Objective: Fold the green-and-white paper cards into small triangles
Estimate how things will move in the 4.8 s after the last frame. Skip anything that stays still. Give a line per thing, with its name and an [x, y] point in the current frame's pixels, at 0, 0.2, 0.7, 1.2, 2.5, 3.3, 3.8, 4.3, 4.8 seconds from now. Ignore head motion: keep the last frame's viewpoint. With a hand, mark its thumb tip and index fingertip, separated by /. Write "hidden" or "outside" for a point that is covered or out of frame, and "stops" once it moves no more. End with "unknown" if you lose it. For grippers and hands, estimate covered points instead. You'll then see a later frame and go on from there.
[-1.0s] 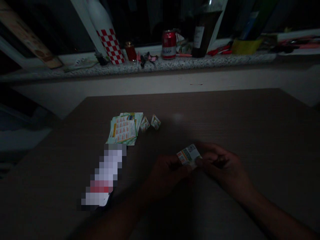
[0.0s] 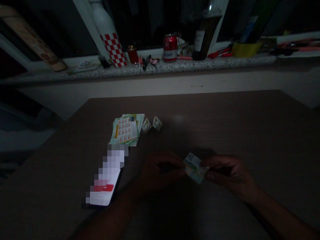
folded green-and-white paper card: [195, 168] [193, 168] [191, 165] [193, 163] [184, 162] [182, 162] [183, 161] [180, 157] [189, 164]
left hand: [185, 174]/[186, 170] [185, 173]/[187, 170] [183, 168]/[184, 166] [185, 163]/[184, 168] [182, 162]/[172, 159] [181, 162]/[165, 161] [180, 160]/[170, 160] [174, 156]/[164, 156] [183, 163]/[175, 164]
right hand: [204, 177]/[202, 167] [202, 174]/[201, 167] [199, 170]/[200, 165] [198, 163]/[200, 165] [189, 159]/[206, 167] [186, 161]/[200, 162] [186, 162]/[193, 159] [196, 156]/[193, 154] [186, 165]/[185, 168]

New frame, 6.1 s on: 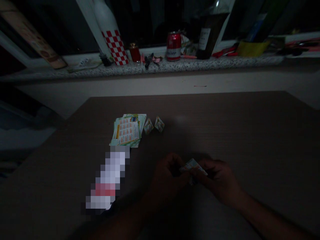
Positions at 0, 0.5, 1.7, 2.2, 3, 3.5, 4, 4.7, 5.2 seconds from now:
folded green-and-white paper card: [194, 168] [193, 168] [192, 168] [193, 167] [189, 175] [195, 186] [197, 177] [187, 173] [186, 176]
left hand: [191, 174]/[183, 169] [189, 173]/[182, 166] [188, 167]/[187, 171] [191, 173]/[189, 174] [188, 173]/[183, 176] [197, 185]/[186, 171] [189, 168]/[190, 173] [181, 168]/[182, 168] [182, 171]/[182, 174]
right hand: [190, 170]/[189, 178] [191, 169]/[191, 178] [195, 169]/[193, 172] [194, 176]/[192, 178] [199, 173]/[186, 169] [199, 176]/[193, 174] [198, 168]/[191, 164] [196, 168]/[193, 169] [193, 181]/[188, 176]

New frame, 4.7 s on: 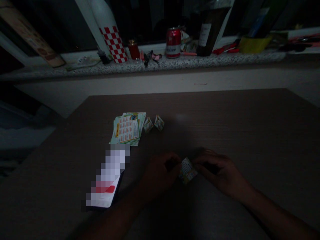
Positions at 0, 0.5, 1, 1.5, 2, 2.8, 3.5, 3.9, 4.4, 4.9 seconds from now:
folded green-and-white paper card: [187, 171] [186, 174] [184, 173] [184, 166] [184, 164] [184, 163] [184, 163] [185, 164] stops
left hand: [181, 166]/[182, 167] [182, 170]/[181, 172] [179, 179]/[178, 176] [179, 172]/[176, 173] [178, 171]/[178, 173] [177, 164]/[174, 165] [177, 164]/[174, 164] [178, 168]/[185, 159] stops
right hand: [195, 166]/[192, 168] [193, 180]/[188, 175] [194, 179]/[188, 174] [196, 175]/[190, 172] [193, 172]/[190, 172] [193, 164]/[194, 169] [193, 164]/[193, 168] [193, 164]/[193, 168] [188, 165]/[194, 169] [193, 165]/[195, 168]

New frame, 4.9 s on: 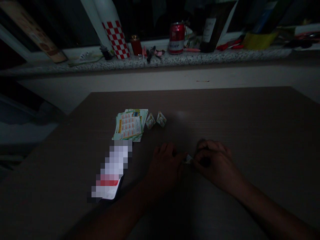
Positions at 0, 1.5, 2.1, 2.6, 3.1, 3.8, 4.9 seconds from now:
folded green-and-white paper card: [188, 159] [192, 167] [193, 169] [197, 168] [198, 167] [199, 164] [197, 165]
left hand: [182, 163]/[187, 154] [189, 172]/[187, 174] [193, 171]/[191, 171] [194, 170]/[192, 170] [194, 169]/[192, 169] [194, 168]/[190, 166] [190, 169]/[191, 166]
right hand: [195, 161]/[197, 164] [197, 171]/[193, 171] [201, 172]/[195, 172] [202, 172]/[197, 172] [205, 171]/[201, 171] [207, 168]/[206, 166] [207, 168]/[204, 167]

